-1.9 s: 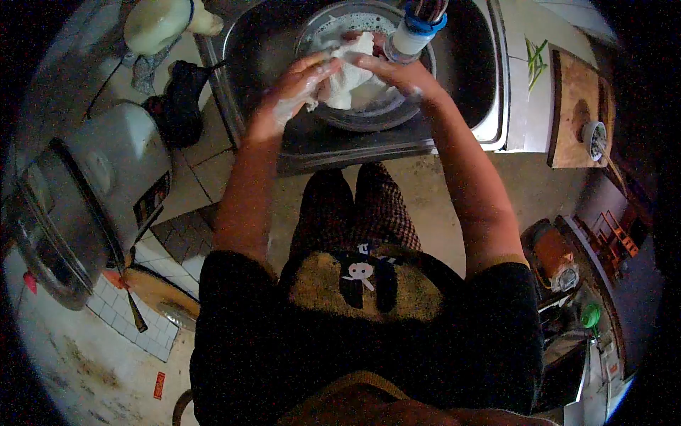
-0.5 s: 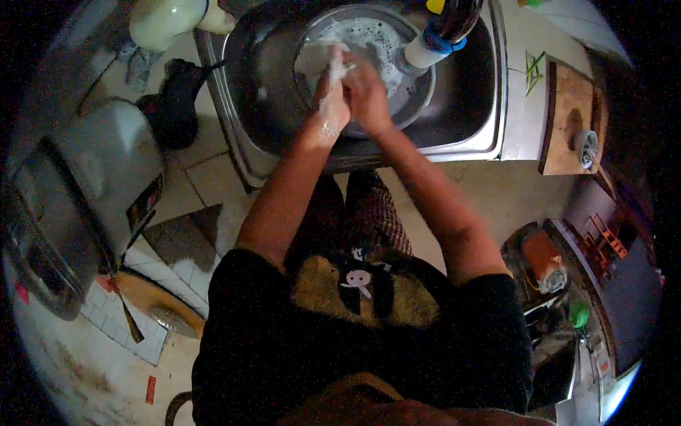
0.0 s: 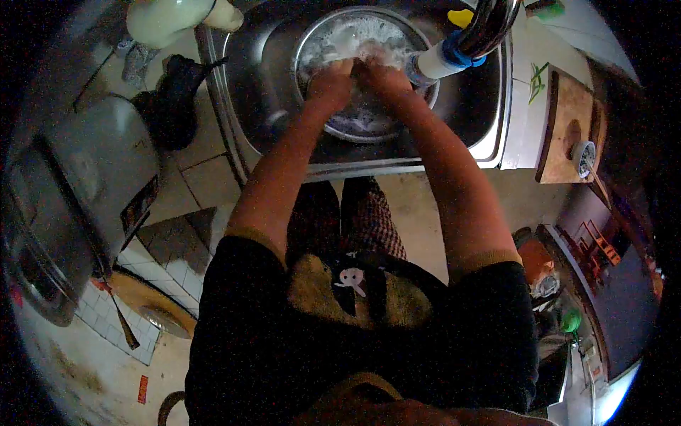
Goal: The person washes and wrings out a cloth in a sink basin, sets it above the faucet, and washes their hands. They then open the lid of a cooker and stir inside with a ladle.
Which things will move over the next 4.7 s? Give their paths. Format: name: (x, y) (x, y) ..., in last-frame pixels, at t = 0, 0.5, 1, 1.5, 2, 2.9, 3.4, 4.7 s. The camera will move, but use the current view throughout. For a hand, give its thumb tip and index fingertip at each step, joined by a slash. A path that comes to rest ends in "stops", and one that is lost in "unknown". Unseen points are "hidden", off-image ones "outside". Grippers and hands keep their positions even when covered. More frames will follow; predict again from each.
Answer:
white cloth: (360, 55) (345, 62) (365, 67) (327, 17) (393, 13) (328, 83) (361, 65) (342, 60)
left hand: (346, 75)/(345, 56) (327, 59)/(342, 49) (336, 48)/(342, 50) (304, 59)/(300, 48) (305, 60)/(303, 49) (293, 58)/(298, 43) (348, 76)/(346, 68) (334, 63)/(342, 63)
right hand: (369, 76)/(368, 54) (330, 81)/(335, 64) (392, 48)/(392, 41) (326, 24)/(335, 12) (397, 21)/(398, 8) (334, 85)/(338, 72) (366, 78)/(367, 66) (354, 74)/(354, 54)

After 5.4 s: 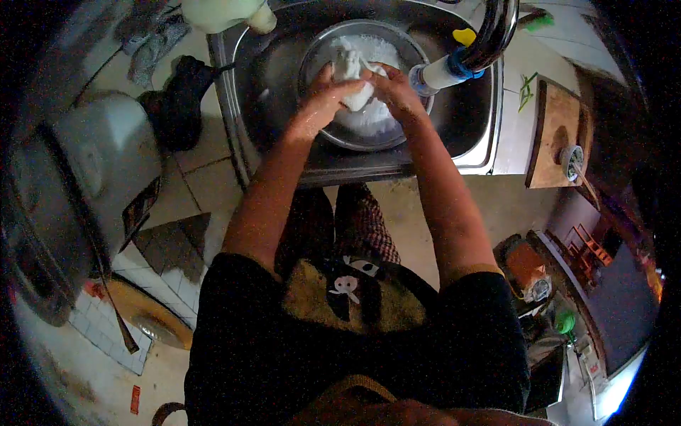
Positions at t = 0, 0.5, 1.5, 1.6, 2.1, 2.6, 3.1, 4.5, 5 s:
white cloth: (354, 77) (364, 63) (244, 61) (252, 81) (338, 146) (354, 84) (368, 85) (366, 81) (359, 68)
left hand: (346, 73)/(351, 65) (336, 91)/(339, 78) (230, 70)/(234, 65) (234, 73)/(240, 69) (317, 82)/(323, 76) (330, 78)/(344, 77) (358, 81)/(364, 71) (352, 79)/(358, 68) (350, 71)/(346, 62)
right hand: (374, 70)/(370, 62) (379, 89)/(373, 70) (250, 59)/(252, 54) (253, 80)/(253, 80) (351, 136)/(345, 126) (355, 81)/(357, 77) (365, 68)/(370, 59) (381, 70)/(379, 56) (369, 78)/(375, 68)

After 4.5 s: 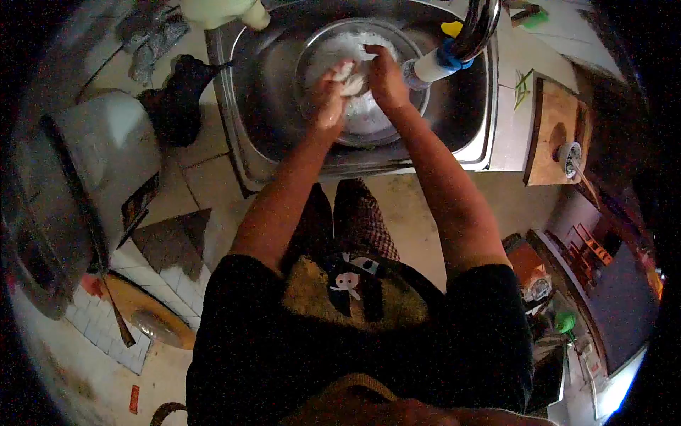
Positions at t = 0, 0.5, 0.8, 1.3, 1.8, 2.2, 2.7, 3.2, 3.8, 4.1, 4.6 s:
white cloth: (350, 78) (346, 66) (348, 75) (337, 74) (363, 83) (363, 83) (363, 83) (363, 83) (363, 83) (363, 83) (364, 66)
round metal basin: (363, 82) (363, 82) (363, 82) (363, 82) (363, 82) (366, 77) (365, 77) (434, 107) (357, 85) stops
left hand: (343, 77)/(350, 67) (342, 70)/(338, 62) (333, 65)/(348, 73) (333, 76)/(326, 67) (315, 84)/(309, 57) (302, 75)/(289, 51) (310, 82)/(292, 61) (363, 115)/(368, 109) (300, 95)/(283, 68) (298, 97)/(282, 71) (299, 91)/(286, 73)
right hand: (372, 68)/(370, 54) (361, 77)/(367, 67) (321, 94)/(328, 84) (368, 75)/(371, 64) (380, 90)/(384, 76) (415, 75)/(426, 67) (423, 73)/(433, 65) (497, 66)/(496, 58) outside outside (371, 83)/(371, 70)

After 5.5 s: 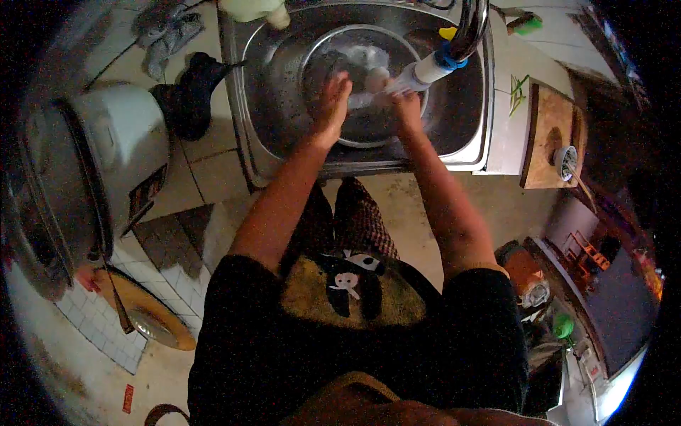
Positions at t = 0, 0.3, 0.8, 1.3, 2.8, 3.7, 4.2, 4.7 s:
white cloth: (377, 82) (367, 94) (383, 87) (374, 96) (327, 55) (326, 62) (386, 121) (417, 111)
round metal basin: (364, 85) (364, 85) (364, 85) (364, 85) (372, 78) (363, 80) (391, 94) (392, 85)
left hand: (350, 89)/(346, 75) (369, 84)/(381, 81) (376, 78)/(386, 78) (375, 89)/(372, 88) (320, 95)/(300, 78) (317, 106)/(296, 83) (328, 120)/(320, 101) (337, 106)/(315, 83)
right hand: (385, 89)/(385, 86) (364, 93)/(371, 88) (377, 77)/(378, 68) (389, 86)/(388, 82) (326, 71)/(331, 55) (328, 84)/(326, 68) (397, 124)/(399, 120) (424, 120)/(418, 114)

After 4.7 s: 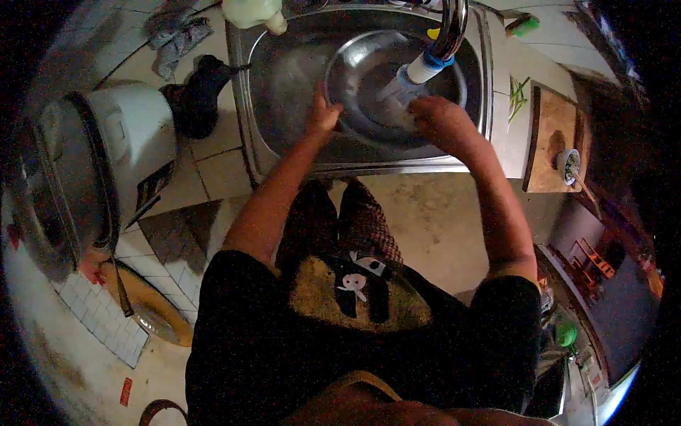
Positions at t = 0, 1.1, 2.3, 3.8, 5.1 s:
white cloth: (415, 112) (284, 117) (353, 75) (257, 56) (428, 140)
round metal basin: (394, 87) (370, 87) stops
left hand: (340, 108)/(320, 85) (265, 106)/(284, 101) (321, 107)/(319, 92) (216, 96)/(219, 77) (334, 123)/(329, 105)
right hand: (421, 120)/(416, 114) (278, 119)/(275, 109) (366, 102)/(360, 86) (252, 55)/(255, 50) (428, 135)/(427, 131)

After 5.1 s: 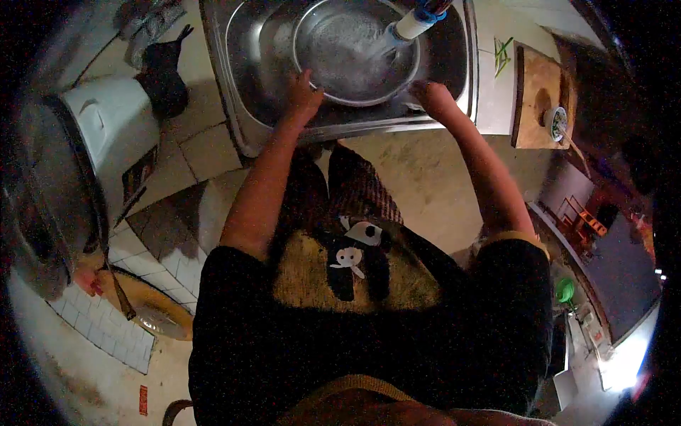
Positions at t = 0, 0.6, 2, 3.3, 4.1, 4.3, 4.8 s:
white cloth: (415, 98) (356, 61) (354, 40) (329, 53) (352, 62) (352, 62) (345, 60)
left hand: (319, 88)/(312, 71) (299, 89)/(300, 75) (327, 76)/(327, 59) (312, 50)/(329, 51) (326, 67)/(322, 60) (327, 68)/(323, 59) (323, 63)/(325, 62)
right hand: (414, 93)/(414, 89) (365, 64)/(357, 50) (375, 52)/(375, 40) (321, 66)/(325, 63) outside outside (354, 48)/(361, 43)

